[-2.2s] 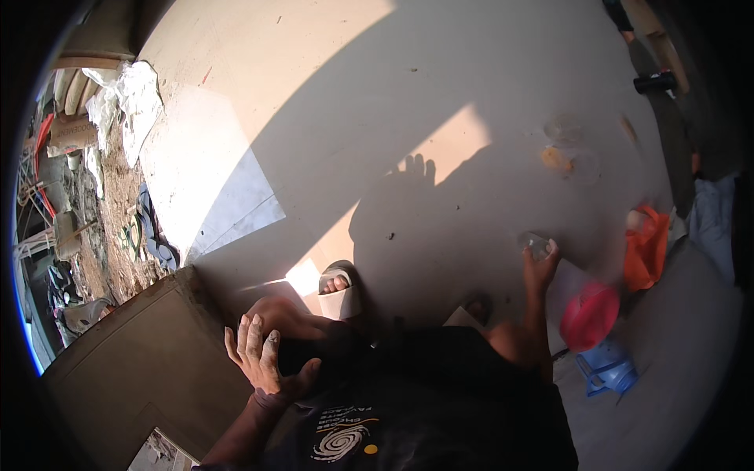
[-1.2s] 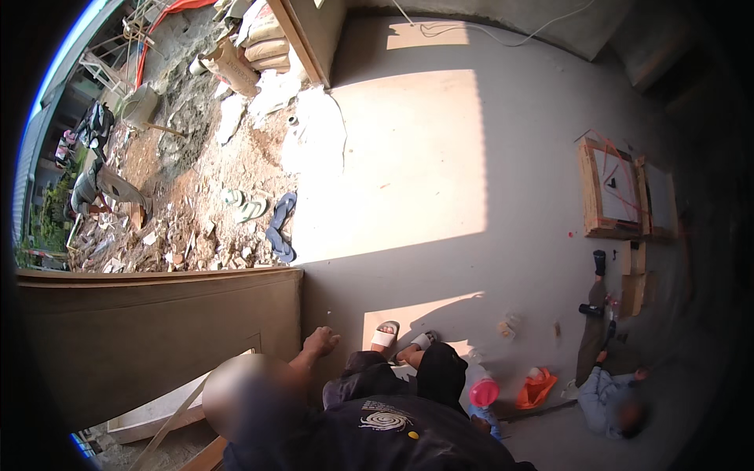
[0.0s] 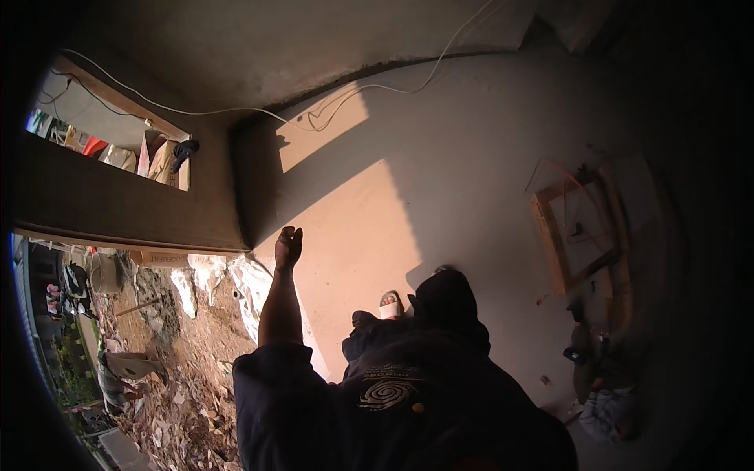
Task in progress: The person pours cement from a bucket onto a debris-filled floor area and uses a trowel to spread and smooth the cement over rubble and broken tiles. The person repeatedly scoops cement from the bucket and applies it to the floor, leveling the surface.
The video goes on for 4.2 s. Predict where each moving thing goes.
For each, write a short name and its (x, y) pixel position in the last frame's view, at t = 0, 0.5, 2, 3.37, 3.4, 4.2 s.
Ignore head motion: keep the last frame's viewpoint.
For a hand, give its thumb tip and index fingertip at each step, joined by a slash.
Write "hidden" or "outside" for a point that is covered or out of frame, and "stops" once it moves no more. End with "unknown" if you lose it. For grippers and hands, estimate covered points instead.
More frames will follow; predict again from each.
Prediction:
left hand: (300, 229)/(294, 228) (346, 224)/(347, 234) (496, 36)/(491, 40) outside outside (544, 13)/(544, 19)
right hand: (500, 376)/(498, 384) (559, 162)/(559, 168) (592, 82)/(591, 90) (586, 46)/(588, 50) (587, 48)/(589, 51) outside

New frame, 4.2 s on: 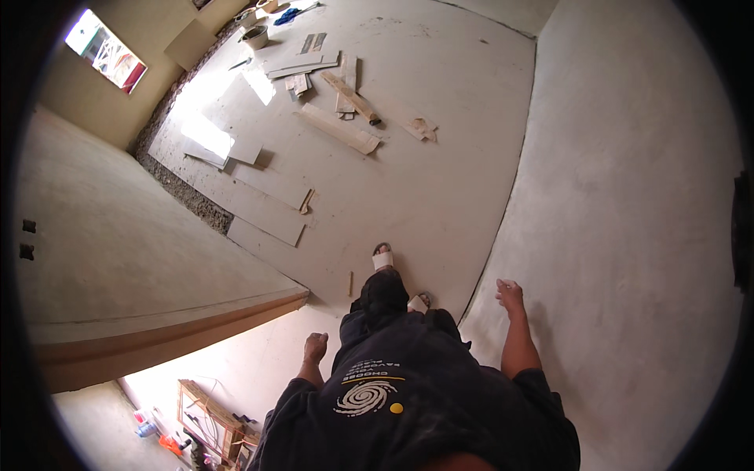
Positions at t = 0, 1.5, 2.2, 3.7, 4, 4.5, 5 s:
left hand: (325, 335)/(321, 338) (338, 187)/(336, 199) (316, 161)/(316, 173) (358, 59)/(352, 63) (359, 62)/(353, 66) (347, 67)/(342, 73) (342, 193)/(339, 204)
right hand: (497, 281)/(501, 282) (469, 86)/(471, 92) (470, 133)/(474, 139) outside outside outside (403, 70)/(413, 73)

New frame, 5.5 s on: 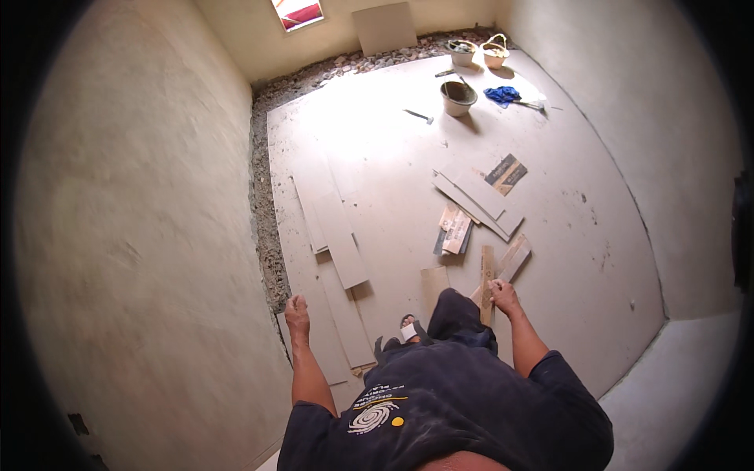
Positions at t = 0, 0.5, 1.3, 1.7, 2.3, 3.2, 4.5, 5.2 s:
left hand: (302, 299)/(302, 299) (350, 337)/(344, 346) (319, 215)/(317, 223) (290, 114)/(289, 119) (308, 123)/(307, 130) (325, 39)/(325, 43) (359, 40)/(356, 45) (366, 18)/(364, 22)
right hand: (489, 283)/(491, 286) (494, 280)/(505, 286) (434, 136)/(441, 146) (452, 156)/(457, 165) (436, 54)/(439, 61) (413, 64)/(413, 71) (452, 49)/(452, 53) (439, 36)/(441, 43)

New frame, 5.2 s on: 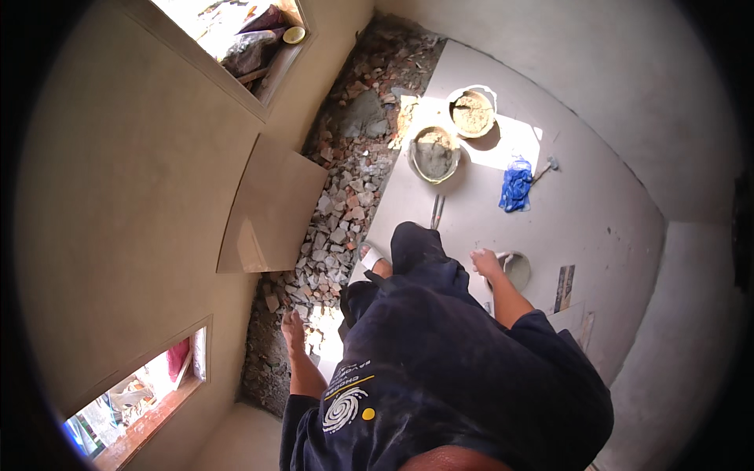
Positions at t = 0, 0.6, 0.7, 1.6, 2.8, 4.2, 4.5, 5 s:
left hand: (294, 310)/(296, 311) (336, 316)/(337, 317) (340, 313)/(339, 314) (456, 266)/(440, 174) (435, 272)/(428, 178) (326, 335)/(327, 342) (317, 287)/(320, 291) (337, 260)/(335, 268)
right hand: (469, 253)/(473, 254) (462, 171)/(464, 176) (457, 165)/(460, 170) (455, 181)/(459, 186) (460, 192)/(466, 196) (450, 217)/(456, 221) (448, 196)/(453, 201) (476, 187)/(480, 193)

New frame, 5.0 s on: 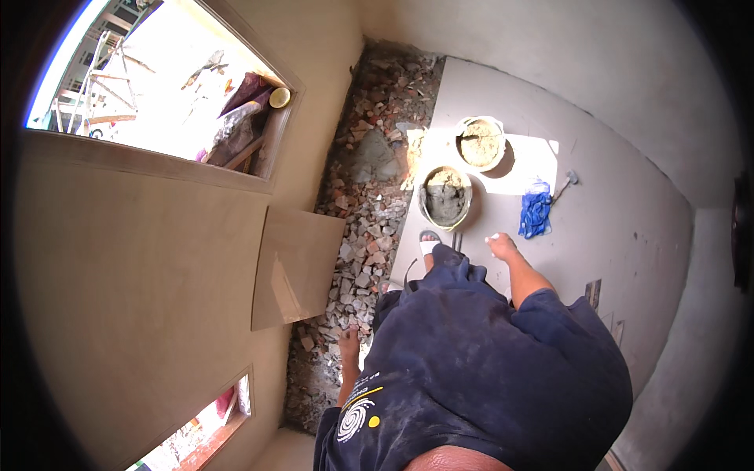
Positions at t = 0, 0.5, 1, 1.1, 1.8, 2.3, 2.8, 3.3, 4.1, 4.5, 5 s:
white bucket for grey cement: (445, 197) (445, 197) (445, 197) (445, 197) (445, 197) (445, 197) (445, 197) (445, 197) (447, 195) (442, 190) (373, 172)
left hand: (355, 325)/(355, 329) (356, 312)/(356, 315) (363, 315)/(364, 320) (363, 315)/(365, 320) (365, 313)/(366, 318) (365, 315)/(368, 320) (371, 317)/(373, 322) (351, 325)/(350, 327) (355, 315)/(356, 321) (357, 273)/(358, 279) (358, 227)/(368, 237)
right hand: (485, 238)/(491, 242) (485, 224)/(489, 228) (491, 223)/(494, 230) (490, 222)/(493, 228) (490, 223)/(494, 228) (487, 227)/(491, 231) (490, 227)/(493, 234) (479, 245)/(483, 251) (438, 236)/(450, 234) (449, 213)/(459, 215) (385, 183)/(396, 190)

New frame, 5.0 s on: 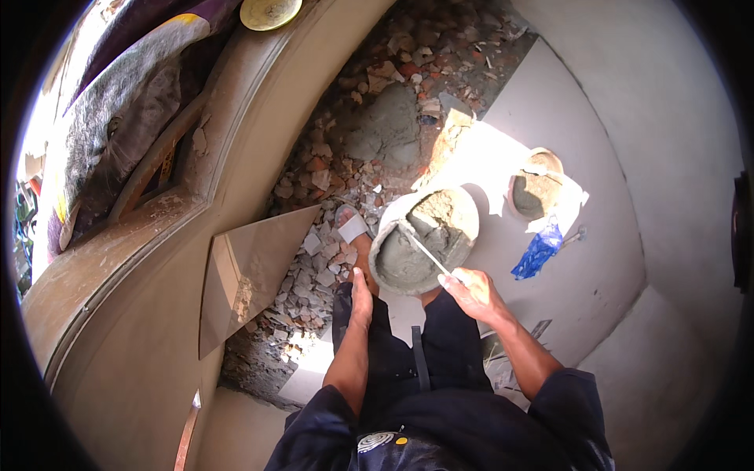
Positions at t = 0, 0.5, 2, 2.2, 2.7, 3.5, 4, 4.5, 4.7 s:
white bucket for grey cement: (424, 240) (358, 140) (381, 176) (370, 180) (350, 332) (379, 340) stops
pointed metal trowel: (459, 112) (459, 112) (459, 112) (459, 112) (459, 112) (459, 118) (431, 116) (406, 90) (397, 66)
left hand: (355, 270)/(361, 271) (402, 134)/(400, 143) (377, 230)/(343, 224) (361, 223)/(354, 212) (386, 333)/(374, 314) (392, 313)/(393, 307) (392, 307)/(392, 306) (400, 308)/(404, 308) (405, 302)/(410, 302)
right hand: (443, 280)/(452, 289) (410, 127)/(415, 141) (419, 132)/(422, 128) (408, 147)/(414, 144) (361, 332)/(357, 326) (462, 119)/(471, 108) (455, 146)/(460, 133) (413, 98)/(420, 84) (405, 75)/(418, 74)

